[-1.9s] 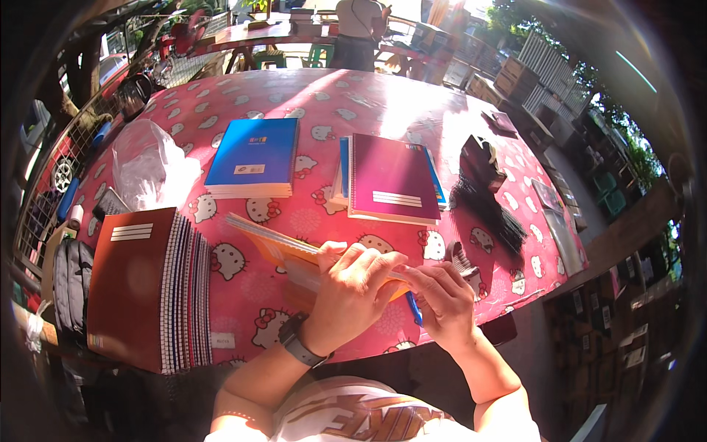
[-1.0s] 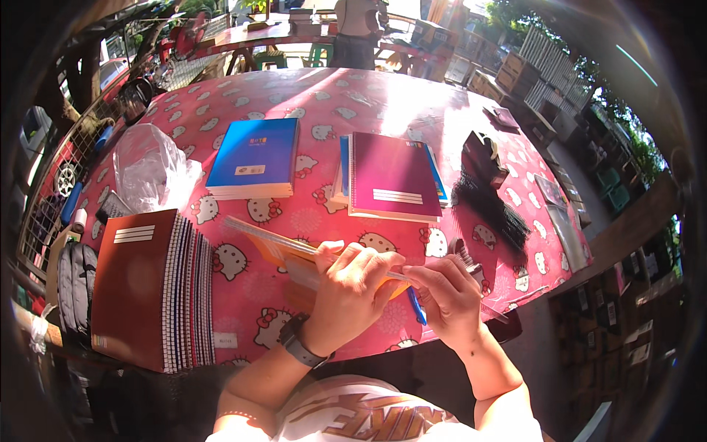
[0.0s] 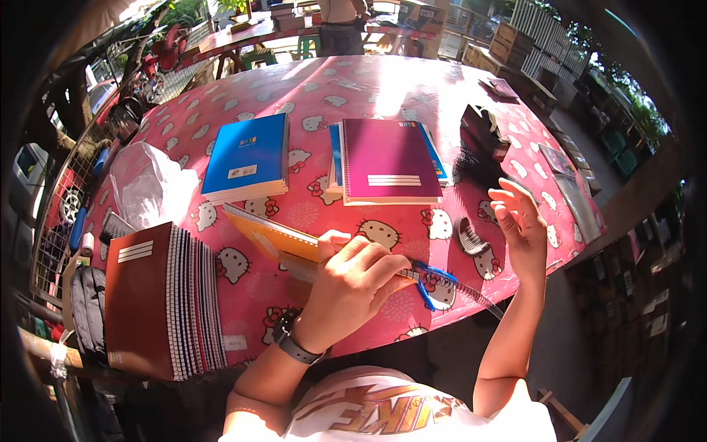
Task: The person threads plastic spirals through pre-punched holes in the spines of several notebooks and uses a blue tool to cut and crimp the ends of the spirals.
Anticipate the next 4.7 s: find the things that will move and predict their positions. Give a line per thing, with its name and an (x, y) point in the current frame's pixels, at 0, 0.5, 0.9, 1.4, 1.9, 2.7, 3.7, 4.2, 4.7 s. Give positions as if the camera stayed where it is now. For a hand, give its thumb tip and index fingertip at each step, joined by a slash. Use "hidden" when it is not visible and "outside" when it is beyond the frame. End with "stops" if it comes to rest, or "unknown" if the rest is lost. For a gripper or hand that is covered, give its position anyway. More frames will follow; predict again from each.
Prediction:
orange notebook: (304, 250) (301, 255) (300, 254) (295, 252) (294, 251) (283, 249) (327, 268) (328, 264) (325, 260)
black rubber grip piece: (471, 238) (471, 238) (471, 238) (448, 233) (441, 233) (305, 275) (267, 266) (295, 250) (317, 236)
black spiral coil: (455, 286) (452, 298) (449, 295) (446, 298) (445, 301) (454, 309) (422, 277) (420, 278) (404, 268)
left hand: (403, 280)/(409, 264) (405, 290)/(400, 276) (403, 290)/(400, 281) (401, 297)/(399, 279) (400, 297)/(396, 277) (382, 284)/(369, 262) (361, 269)/(335, 228) (359, 270)/(329, 227) (340, 263)/(303, 216)
right hand: (497, 209)/(503, 184) (469, 243)/(488, 230) (468, 241)/(486, 228) (451, 245)/(469, 232) (443, 238)/(467, 230) (451, 274)/(397, 266) (390, 245)/(375, 233) (371, 234)/(364, 224) (362, 227)/(354, 220)

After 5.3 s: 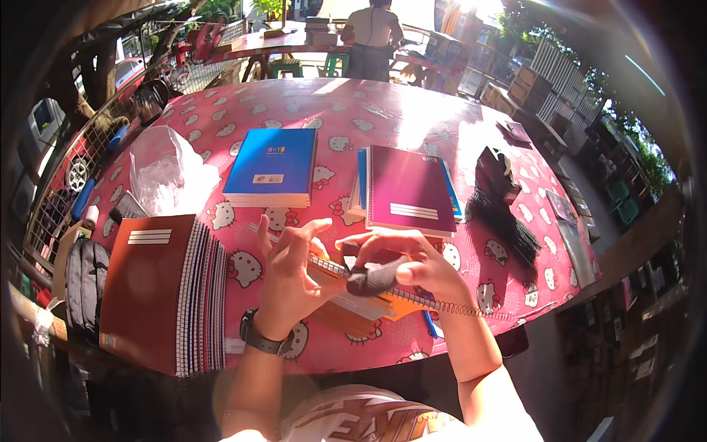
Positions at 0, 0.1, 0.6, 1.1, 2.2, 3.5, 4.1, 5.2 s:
orange notebook: (337, 283) (345, 285) (338, 279) (352, 268) (359, 275) (364, 246) (365, 250) (370, 247)
blue-handled pliers: (431, 323) (431, 323) (431, 323) (431, 323) (431, 323) (431, 323) (407, 314) (359, 331)
black rubber grip piece: (376, 277) (370, 249) (353, 246) (344, 225) (311, 214) (489, 278) stops
black spiral coil: (414, 297) (403, 296) (390, 288) (390, 268) (378, 276) (369, 226) (370, 228) (374, 230)
left hand: (358, 284)/(326, 223) (360, 285)/(326, 218) (288, 243)/(272, 205) (291, 232)/(274, 200) (285, 229)/(278, 204) (322, 289)/(313, 277) (316, 283)/(306, 267) (322, 291)/(312, 284)
right hand: (390, 279)/(367, 270) (366, 251)/(367, 243) (363, 244)/(353, 238) (350, 216)/(347, 212) (329, 202)/(306, 207) (421, 324)/(444, 296) (407, 336)/(402, 302) (366, 341)/(344, 322)

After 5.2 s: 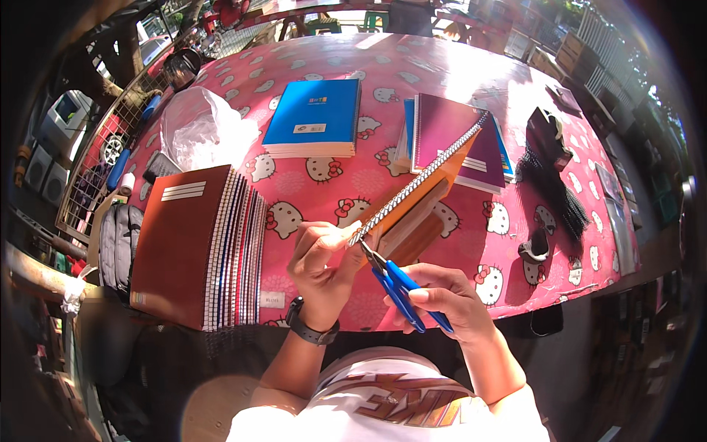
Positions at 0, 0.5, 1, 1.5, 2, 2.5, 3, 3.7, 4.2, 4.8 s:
orange notebook: (418, 197) (416, 197) (279, 219) (157, 261) (185, 246) (173, 243) stops
purple notebook: (455, 138) (455, 138) (455, 138) (455, 138) (455, 138) (455, 138) (465, 132) (427, 173) (419, 192) (363, 212)
blue-handled pliers: (400, 287) (478, 254) (481, 264) stops
wooden notebook stand: (413, 227) (413, 227) (413, 227) (413, 227) (413, 227) (413, 227) (409, 231) (389, 249) stops
black spiral coil: (422, 177) (417, 180) (430, 119) (115, 258) (140, 233) (132, 240) (132, 240) hidden hidden hidden
left hand: (364, 241)/(352, 233) (376, 241)/(369, 232) (248, 312)/(173, 257) (132, 301)/(113, 298) (133, 292)/(135, 277) (123, 375)/(109, 353) (380, 238)/(384, 203) (352, 189)/(349, 160) (339, 198)/(337, 164) (263, 171)/(273, 154)
right hand: (407, 299)/(385, 276) (473, 263)/(490, 233) (353, 157)/(353, 96) (145, 141)/(130, 118) (224, 164)/(225, 160) (392, 132)/(386, 118) (466, 164)/(462, 150) (480, 205)/(497, 165) (473, 234)/(480, 217) (507, 214)/(503, 201)

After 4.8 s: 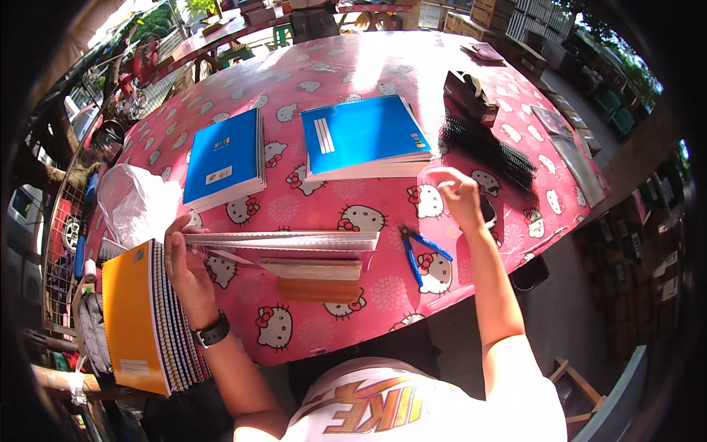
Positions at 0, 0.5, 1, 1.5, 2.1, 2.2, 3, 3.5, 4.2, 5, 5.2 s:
purple notebook: (282, 243) (291, 243) (279, 214) (290, 212) (264, 251) (265, 250) (263, 252) (264, 237) (269, 249) (276, 239) (279, 232)
black rubber grip piece: (488, 212) (488, 212) (488, 212) (488, 212) (488, 212) (488, 212) (488, 212) (488, 212) (488, 212) (469, 214) (466, 216)
black spiral coil: hidden (480, 128) hidden hidden (412, 251) (412, 252) (401, 266) (389, 223) (399, 237) (439, 269) (462, 294)
left hand: (176, 239)/(183, 218) (203, 225)/(176, 207) (396, 215)/(379, 201) (397, 213)/(390, 206) (366, 259)/(368, 253) (364, 259)/(366, 253) (351, 271)/(358, 273) (361, 226)/(358, 222) (380, 250)/(369, 232) (373, 245)/(372, 246) (370, 249)/(383, 235)
right hand: (439, 192)/(431, 180) (489, 147)/(489, 135) (418, 165)/(407, 139) (419, 173)/(407, 144) (394, 257)/(390, 242) (391, 257)/(388, 243) (390, 275)/(382, 268) (395, 227)/(381, 218) (400, 241)/(408, 231) (461, 227)/(474, 197) (457, 227)/(471, 198)

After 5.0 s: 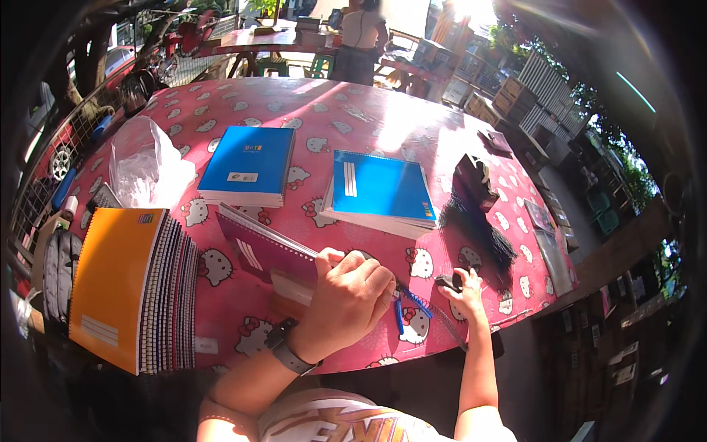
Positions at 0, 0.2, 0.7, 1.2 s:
black rubber grip piece: (450, 283) (447, 284) (409, 291) (381, 336)
black spiral coil: (440, 315) (455, 337) (414, 338) (420, 372)
left hand: (389, 285)/(389, 286) (385, 288)/(402, 279) (388, 315)/(387, 299) (382, 316)/(380, 299)
right hand: (440, 292)/(457, 269) (437, 291)/(455, 270) (437, 301)/(384, 277) (423, 327)/(367, 315)

